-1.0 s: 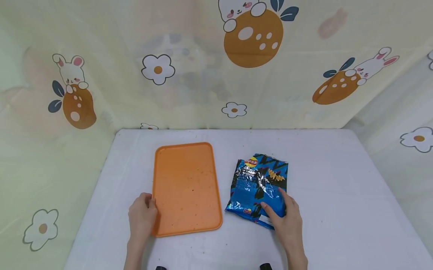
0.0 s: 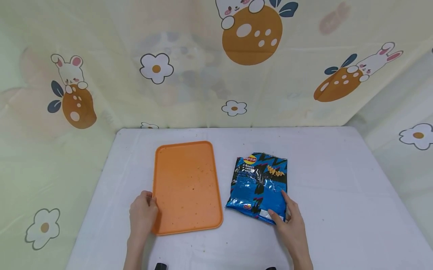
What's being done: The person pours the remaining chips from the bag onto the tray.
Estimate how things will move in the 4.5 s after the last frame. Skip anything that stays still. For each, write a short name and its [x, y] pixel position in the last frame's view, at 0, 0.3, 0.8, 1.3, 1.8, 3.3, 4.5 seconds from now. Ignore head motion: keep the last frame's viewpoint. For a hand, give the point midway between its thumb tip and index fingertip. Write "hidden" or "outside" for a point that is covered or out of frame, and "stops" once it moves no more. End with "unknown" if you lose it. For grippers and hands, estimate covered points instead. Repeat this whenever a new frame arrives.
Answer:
blue chip bag: [259, 187] [259, 187] [260, 181] [260, 178] [257, 169] [211, 158] [199, 160]
right hand: [281, 198] [278, 199] [277, 196] [279, 194] [276, 187] [248, 166] [236, 164]

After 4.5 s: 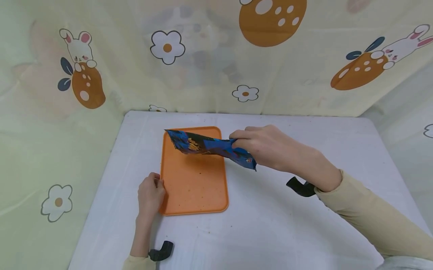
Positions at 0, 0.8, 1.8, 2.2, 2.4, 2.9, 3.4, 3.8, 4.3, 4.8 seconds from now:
right hand: [247, 153] [246, 152] [245, 149] [246, 143] stops

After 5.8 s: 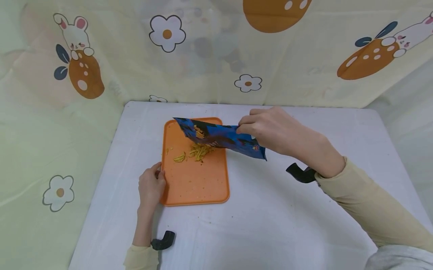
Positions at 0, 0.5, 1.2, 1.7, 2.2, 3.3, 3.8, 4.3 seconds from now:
right hand: [252, 133] [251, 133] [250, 131] [251, 131] [248, 129] [248, 126] [253, 127] [259, 142]

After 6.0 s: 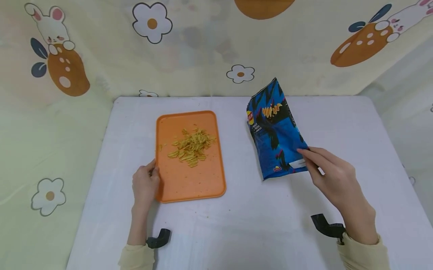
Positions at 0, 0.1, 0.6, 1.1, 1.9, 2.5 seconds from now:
blue chip bag: [275, 133] [280, 133] [302, 133] [291, 134] [283, 132] [276, 129]
right hand: [306, 154] [311, 155] [330, 156] [317, 153] [298, 146] [282, 152]

